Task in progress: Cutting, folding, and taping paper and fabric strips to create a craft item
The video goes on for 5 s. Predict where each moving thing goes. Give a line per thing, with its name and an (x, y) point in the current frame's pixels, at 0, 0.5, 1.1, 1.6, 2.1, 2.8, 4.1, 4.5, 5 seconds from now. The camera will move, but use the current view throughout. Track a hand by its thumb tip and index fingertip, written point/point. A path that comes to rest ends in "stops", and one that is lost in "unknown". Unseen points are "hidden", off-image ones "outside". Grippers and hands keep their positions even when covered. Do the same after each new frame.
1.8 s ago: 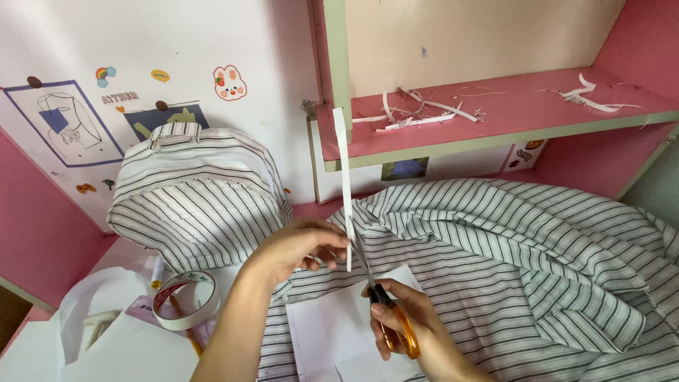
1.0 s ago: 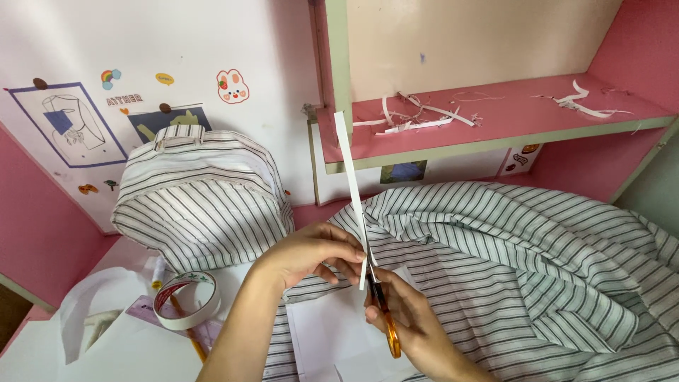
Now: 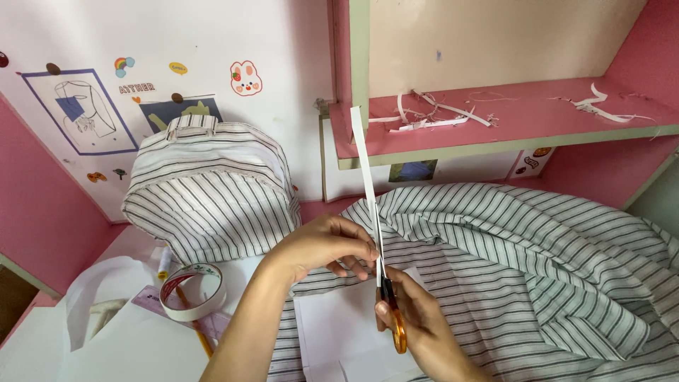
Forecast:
orange-handled scissors: (387, 289) (385, 287) (384, 285) (384, 284) (391, 287) (394, 283) (390, 299) (387, 292) (391, 269)
left hand: (376, 254)/(375, 259) (373, 255)/(371, 258) (373, 254)/(370, 259) (373, 253)/(368, 262) (377, 253)/(371, 261) (377, 252)/(369, 258) (363, 270)/(355, 274) (374, 261)/(371, 270) (375, 263)/(372, 271)
right hand: (376, 305)/(371, 276) (375, 305)/(371, 273) (374, 306)/(373, 273) (373, 306)/(374, 273) (385, 304)/(379, 287) (393, 299)/(382, 283) (402, 331)/(365, 300) (380, 313)/(373, 280) (382, 286)/(370, 269)

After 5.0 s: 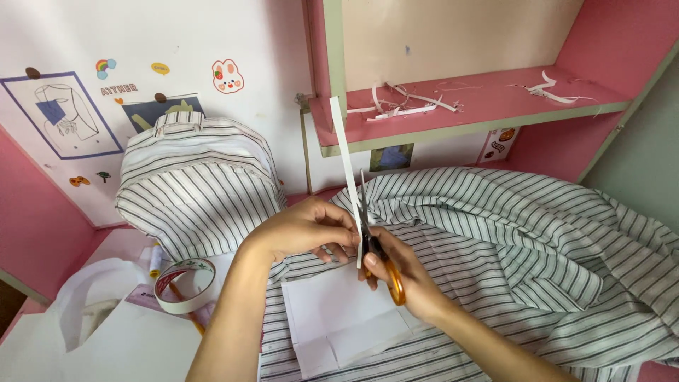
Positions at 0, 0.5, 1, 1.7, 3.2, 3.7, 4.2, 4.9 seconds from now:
orange-handled scissors: (372, 242) (371, 253) (366, 233) (362, 226) (361, 231) (361, 233) (360, 232) (363, 228)
right hand: (365, 256)/(354, 245) (365, 270)/(351, 247) (355, 243)/(345, 231) (350, 232)/(341, 224) (347, 246)/(347, 238) (347, 248)/(343, 235) (344, 248)/(342, 238) (357, 240)/(357, 255)

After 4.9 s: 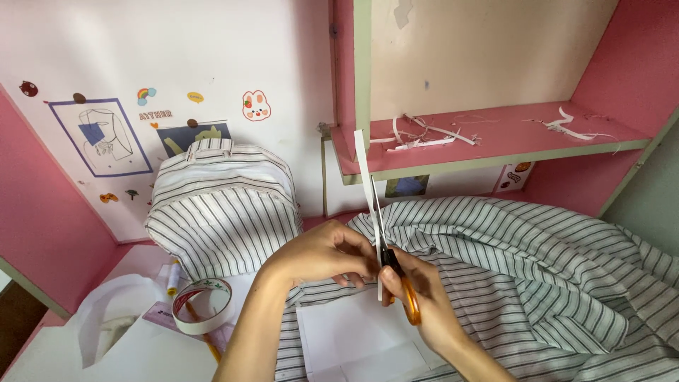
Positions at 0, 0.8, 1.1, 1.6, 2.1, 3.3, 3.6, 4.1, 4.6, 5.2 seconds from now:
orange-handled scissors: (387, 257) (384, 278) (380, 294) (373, 292) (376, 286) (385, 281) (394, 286) (396, 288) (386, 292) (365, 326)
long white tape strip: (373, 212) (368, 224) (359, 230) (345, 223) (347, 217) (371, 212) (374, 212) (357, 213) (366, 220) (312, 205)
left hand: (370, 270)/(375, 275) (373, 292)/(372, 298) (352, 287)/(350, 299) (322, 197)/(332, 196) (339, 208)/(334, 212) (363, 191)/(354, 200) (368, 188)/(358, 199) (355, 190)/(348, 207) (365, 199)/(357, 211) (301, 169)/(298, 171)
right hand: (381, 270)/(380, 284) (371, 298)/(369, 257) (359, 318)/(365, 267) (355, 324)/(371, 274) (359, 313)/(377, 264) (367, 310)/(381, 264) (387, 308)/(364, 271) (403, 313)/(364, 286) (371, 338)/(374, 271) (363, 371)/(356, 315)

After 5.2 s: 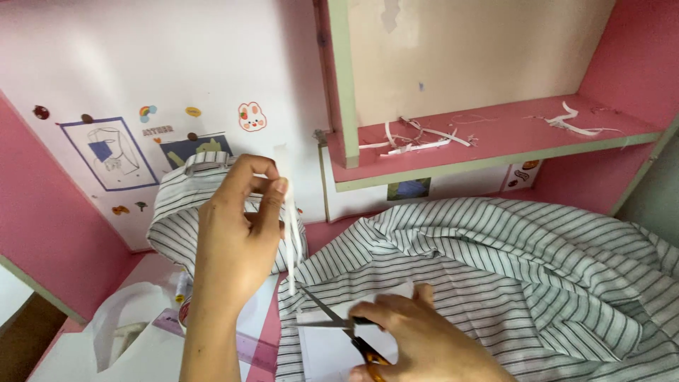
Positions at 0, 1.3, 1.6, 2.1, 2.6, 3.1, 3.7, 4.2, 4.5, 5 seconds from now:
orange-handled scissors: (355, 334) (390, 302) (396, 288) (387, 288) (408, 290) (398, 296) (390, 300) stops
long white tape strip: (291, 218) (327, 211) (338, 217) (323, 225) (284, 206) (350, 231) (377, 238) (369, 230) stops
left hand: (279, 183)/(276, 184) (323, 188)/(320, 196) (337, 200)/(332, 209) (319, 213)/(321, 218) (277, 193)/(275, 197) (351, 220)/(342, 230) (379, 227)/(374, 233) (366, 217)/(365, 221) (364, 207)/(360, 216) (370, 214)/(365, 221)
right hand: (350, 381)/(348, 324) (415, 333)/(366, 323) (408, 312)/(369, 305) (367, 314)/(371, 285) (443, 310)/(378, 312) (408, 286)/(399, 261) (390, 282)/(387, 257) (394, 276)/(387, 263) (376, 286)/(374, 266) (370, 289)/(367, 285)

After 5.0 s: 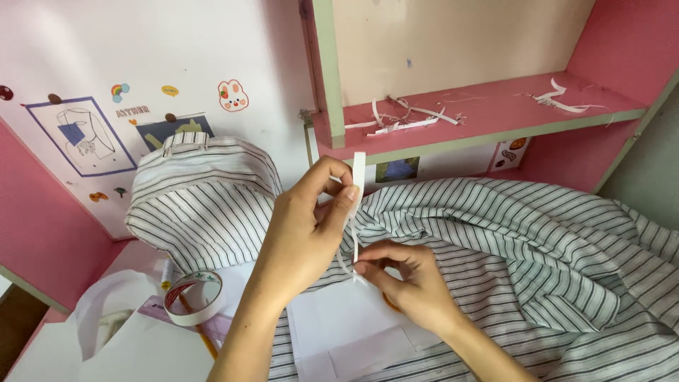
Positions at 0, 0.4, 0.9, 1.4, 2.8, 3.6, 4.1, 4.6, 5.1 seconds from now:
orange-handled scissors: (388, 289) (388, 289) (388, 289) (388, 289) (386, 275) (321, 234) (302, 231) (296, 225) (274, 225)
long white tape strip: (354, 208) (316, 199) (298, 182) (305, 177) (305, 179) (308, 177) (298, 180) (292, 176) (293, 177)
short thin white tape sliver: (355, 246) (342, 191) (338, 175) (335, 168) (343, 176) stops
left hand: (354, 191)/(349, 199) (312, 172)/(308, 186) (283, 161)/(288, 164) (294, 164)/(297, 166) (297, 171)/(293, 170) (292, 168)/(301, 172) (289, 169)/(290, 170) (281, 165)/(283, 172) (281, 169)/(286, 173)
right hand: (356, 268)/(353, 264) (357, 188)/(356, 184) (345, 172)/(378, 160) (347, 170)/(384, 163) (403, 292)/(392, 261) (339, 247)/(330, 214) (329, 245)/(320, 207) (324, 241)/(315, 204) (320, 236)/(299, 212)

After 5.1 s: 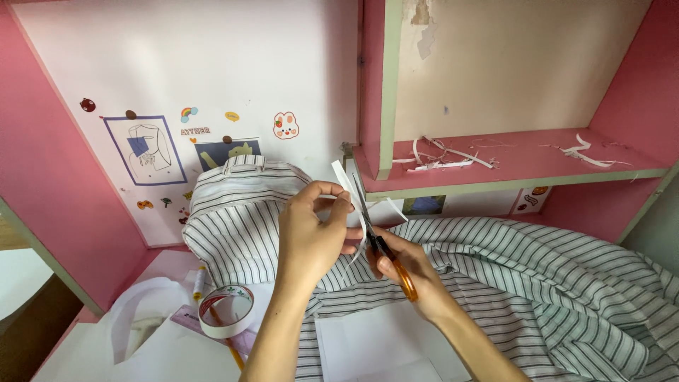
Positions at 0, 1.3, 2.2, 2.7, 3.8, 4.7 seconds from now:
orange-handled scissors: (379, 244) (368, 251) (366, 252) (368, 257) (358, 248) (351, 248)
long white tape strip: (354, 204) (349, 209) (343, 221) (337, 239) (342, 222) (343, 219)
left hand: (345, 196)/(349, 200) (337, 197)/(342, 200) (331, 202)/(336, 204) (330, 215)/(332, 218) (341, 217)/(340, 222) (340, 222)/(341, 231)
right hand: (381, 260)/(352, 236) (357, 272)/(359, 229) (362, 267)/(345, 234) (350, 285)/(362, 236) (344, 261)/(336, 231) (341, 262)/(336, 226)

